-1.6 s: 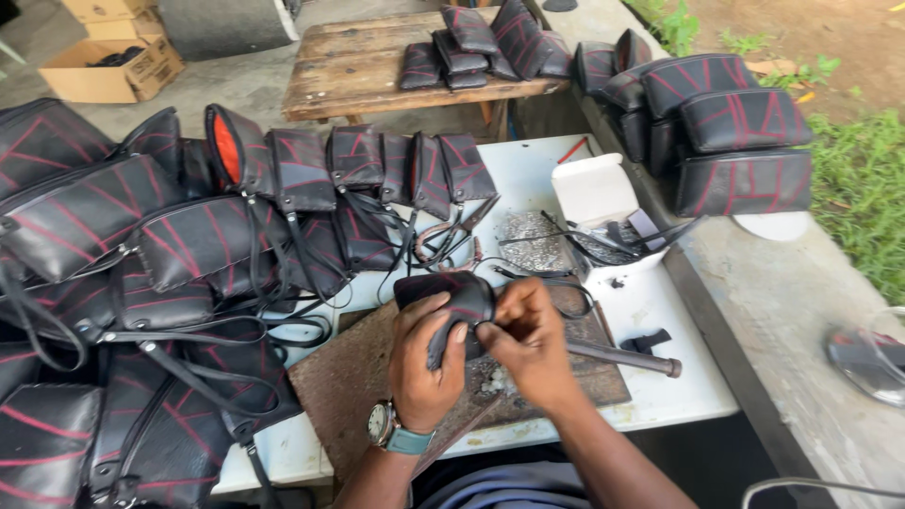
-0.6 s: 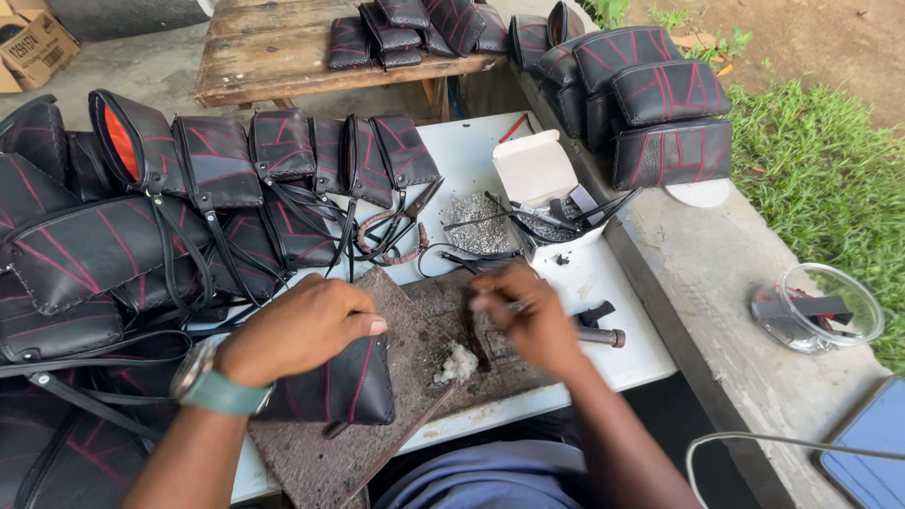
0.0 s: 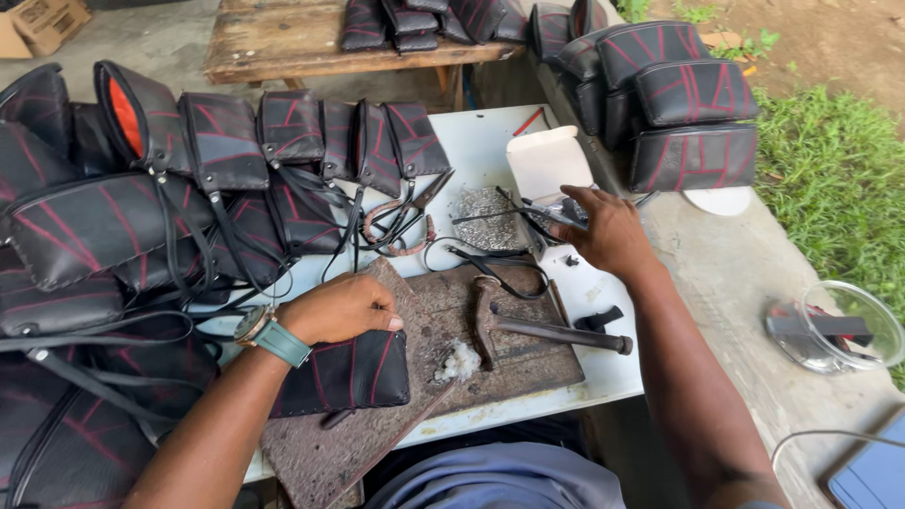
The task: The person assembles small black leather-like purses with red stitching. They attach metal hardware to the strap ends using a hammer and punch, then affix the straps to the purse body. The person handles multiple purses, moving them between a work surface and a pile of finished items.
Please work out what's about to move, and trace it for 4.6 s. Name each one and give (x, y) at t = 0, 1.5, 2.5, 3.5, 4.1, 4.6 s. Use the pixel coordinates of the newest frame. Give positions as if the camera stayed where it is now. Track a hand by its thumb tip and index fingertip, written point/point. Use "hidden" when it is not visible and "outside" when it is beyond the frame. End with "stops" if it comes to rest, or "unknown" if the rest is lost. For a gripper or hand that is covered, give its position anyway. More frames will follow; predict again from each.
black zip purse with red stitching: (344, 372) (322, 366) stops
black wrist strap with metal ring: (502, 273) (413, 328) (460, 300) (492, 387) (471, 381) (471, 378)
small black leather tab: (601, 318) (576, 300) (516, 293) (540, 265) (561, 278) (507, 317)
left hand: (398, 324)/(382, 321) (440, 271)/(459, 262) (500, 286)/(500, 291) (488, 288)/(509, 288) (467, 302)/(472, 299) (480, 321)/(486, 300)
right hand: (551, 228)/(565, 187) (587, 306)/(581, 292) (527, 310)/(532, 279) (561, 259)/(534, 258) (577, 269)/(564, 264) (512, 335)/(513, 323)

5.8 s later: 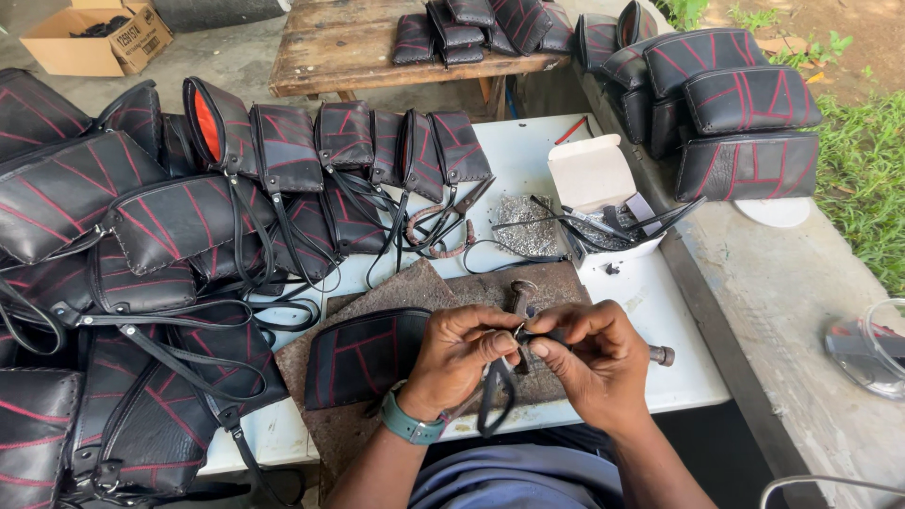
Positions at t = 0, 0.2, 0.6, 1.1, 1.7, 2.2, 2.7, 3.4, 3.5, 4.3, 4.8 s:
black wrist strap with metal ring: (495, 392) (482, 386) (478, 388) (478, 398) (484, 409) (474, 409) (477, 404) (471, 411) (468, 413) (474, 412) (482, 415)
small black leather tab: (544, 336) (552, 338) (553, 342) (551, 356) (543, 368) (532, 346) (531, 354) (542, 359) (541, 362) (542, 349) (531, 360)
left hand: (512, 340)/(518, 322) (510, 345)/(520, 326) (514, 357)/(524, 332) (519, 364)/(525, 340) (523, 382)/(526, 356) (523, 358)/(518, 338) (517, 365)/(514, 349) (516, 380)/(520, 356) (517, 386)/(518, 362) (517, 369)/(508, 349) (509, 380)/(511, 352)
right hand: (539, 347)/(569, 336) (548, 349)/(567, 327) (547, 359)/(563, 334) (542, 373)/(550, 350) (547, 378)/(561, 362) (537, 358)/(549, 354) (531, 369)/(540, 364) (532, 378)/(546, 361) (531, 381)/(545, 366) (525, 367)/(539, 357) (539, 377)/(553, 359)

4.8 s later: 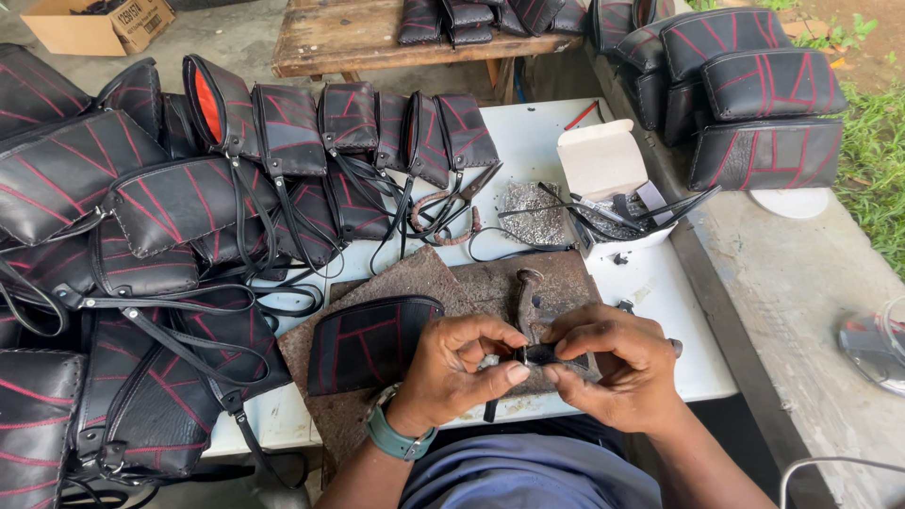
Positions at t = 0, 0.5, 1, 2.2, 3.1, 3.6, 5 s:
black zip purse with red stitching: (373, 344) (373, 344) (373, 344) (373, 344) (395, 358) (460, 276) (471, 278)
black wrist strap with metal ring: (491, 407) (509, 409) (504, 369) (499, 378) (520, 385) (558, 358) (485, 375)
small black leather tab: (542, 353) (534, 363) (539, 363) (529, 364) (543, 314) (541, 282) (471, 319)
left hand: (519, 373)/(520, 345) (529, 380)/(527, 347) (520, 379)/(524, 347) (516, 378)/(522, 348) (456, 309)/(428, 306) (456, 307)/(455, 308) (468, 309)/(469, 312)
right hand: (549, 370)/(564, 353) (547, 385)/(560, 369) (549, 384)/(561, 360) (545, 386)/(553, 357) (552, 310)/(542, 308) (560, 307)/(552, 289) (535, 316)/(540, 314)

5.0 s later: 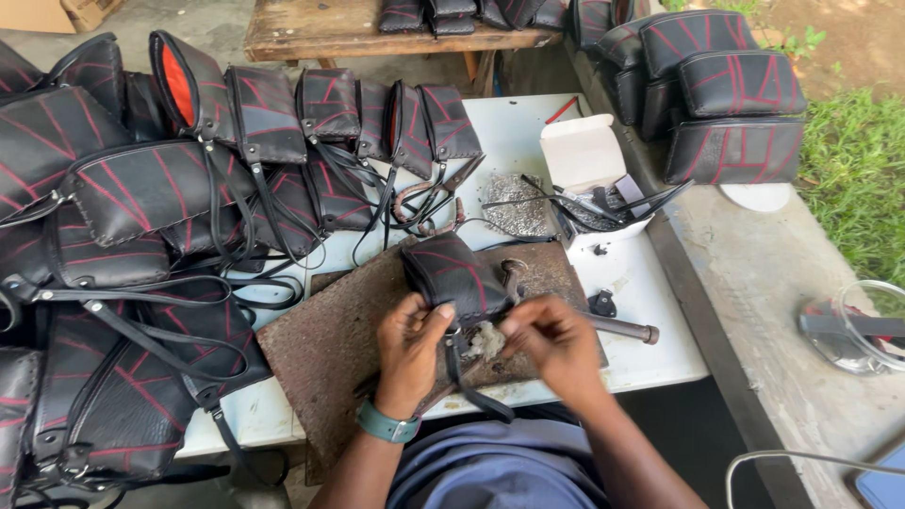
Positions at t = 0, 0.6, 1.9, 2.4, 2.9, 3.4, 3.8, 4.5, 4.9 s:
black zip purse with red stitching: (454, 279) (474, 291) (460, 284) (442, 257) (438, 252) (447, 245) (420, 269) (426, 298) (482, 306)
black wrist strap with metal ring: (468, 378) (481, 378) (477, 359) (462, 354) (441, 363) (464, 360) (491, 375) (499, 392) (467, 390)
small black leather tab: (452, 321) (464, 311) (459, 296) (450, 285) (429, 288) (461, 299) (475, 310) (487, 342) (451, 298)
left hand: (450, 310)/(450, 313) (457, 298)/(464, 283) (446, 289)/(447, 288) (446, 280)/(449, 273) (431, 273)/(434, 259) (462, 291)/(462, 283) (472, 309)/(464, 312) (487, 340)/(476, 349) (439, 293)/(444, 300)
right hand: (517, 316)/(521, 314) (589, 225)/(596, 225) (595, 221)/(584, 217) (597, 215)/(596, 211) (600, 207)/(599, 207) (505, 300)/(518, 259) (488, 315)/(508, 282) (498, 340)/(491, 313) (497, 348)/(501, 275)

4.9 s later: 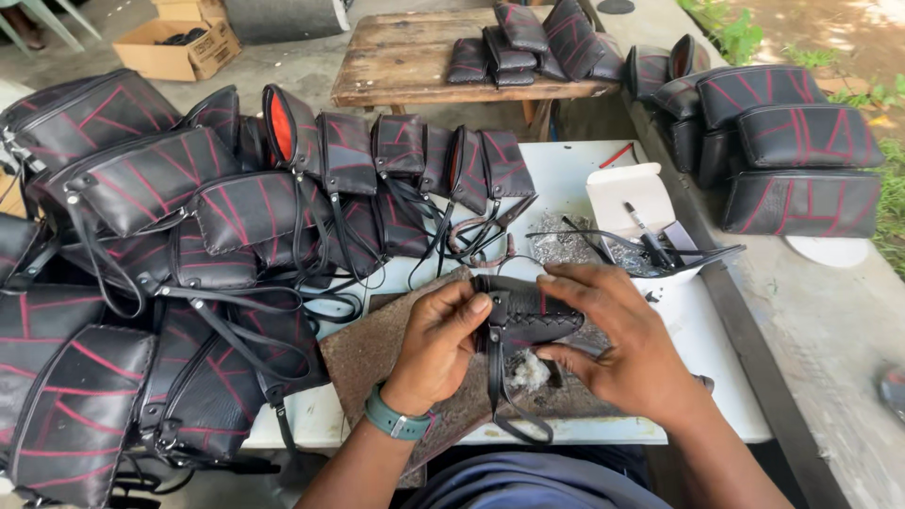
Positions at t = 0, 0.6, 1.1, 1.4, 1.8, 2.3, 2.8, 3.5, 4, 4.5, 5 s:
black zip purse with red stitching: (523, 311) (502, 313) (525, 315) (536, 299) (520, 289) (507, 305) (500, 306) (490, 304) (489, 304) (511, 296) (501, 290)
black wrist strap with metal ring: (506, 393) (483, 405) (636, 324) (592, 233) (579, 240) (527, 241) (507, 238) (469, 242) (470, 240) (491, 241) (498, 253)
small black leather tab: (496, 307) (490, 324) (518, 309) (523, 274) (517, 256) (519, 269) (503, 284) (467, 278) (467, 278) (504, 285) (519, 298)
left hand: (485, 301)/(490, 308) (493, 304)/(501, 304) (511, 325)/(517, 290) (519, 297)/(518, 290) (513, 274)/(517, 272) (511, 282)/(510, 282) (498, 303)/(494, 304) (470, 289)/(462, 303) (468, 291)/(458, 302) (503, 303)/(492, 308) (514, 319)/(506, 313)
right hand: (537, 355)/(543, 285) (500, 380)/(500, 369) (547, 329)/(572, 287) (550, 246)/(555, 244) (546, 244)/(553, 236) (533, 291)/(535, 274) (515, 318)/(517, 304) (650, 242)/(649, 244) (647, 230)/(655, 221) (523, 322)/(541, 296) (528, 317)/(560, 282)

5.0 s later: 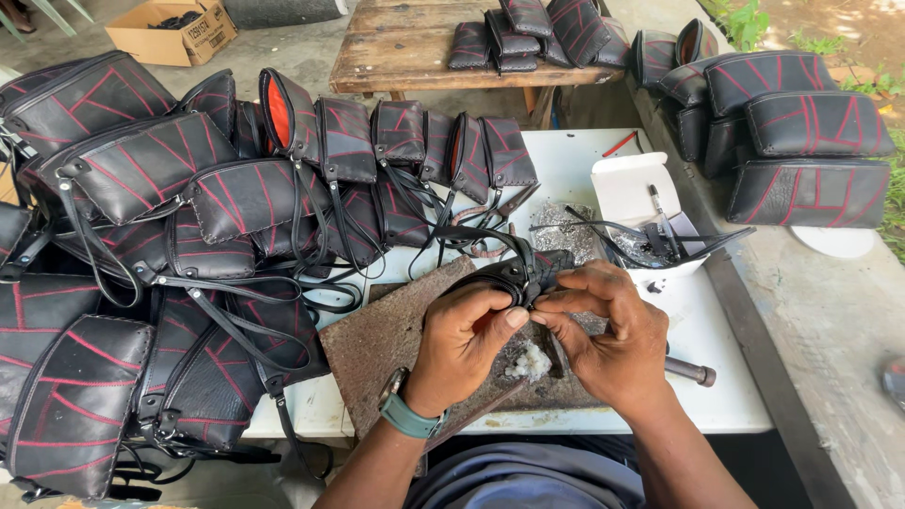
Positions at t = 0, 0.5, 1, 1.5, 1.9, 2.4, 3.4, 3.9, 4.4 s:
black zip purse with red stitching: (509, 286) (512, 287) (480, 302) (533, 332) (524, 397) (526, 414) (396, 474) (395, 499) (408, 464)
black wrist strap with metal ring: (506, 247) (509, 256) (526, 273) (525, 260) (534, 334) (508, 374) (467, 438) (481, 445) (474, 419)
small black leather tab: (527, 294) (530, 303) (544, 328) (519, 295) (506, 353) (572, 365) (391, 434) (426, 454) (449, 424)
square worn brown board: (423, 359) (423, 359) (423, 359) (423, 359) (423, 359) (423, 347) (444, 307) (444, 311) (422, 313)
left hand: (522, 315)/(513, 309) (526, 326)/(514, 315) (532, 351)/(521, 344) (505, 311)/(510, 307) (488, 369)/(494, 362) (376, 348)/(374, 319) (393, 309)/(402, 283) (394, 307)/(395, 284) (413, 438)/(424, 437)
right hand: (537, 313)/(571, 278) (538, 326)/(574, 305) (548, 346)/(569, 264) (565, 347)/(575, 266) (576, 454)/(561, 389) (566, 466)/(567, 406) outside/(397, 491) outside (468, 500)/(470, 476)

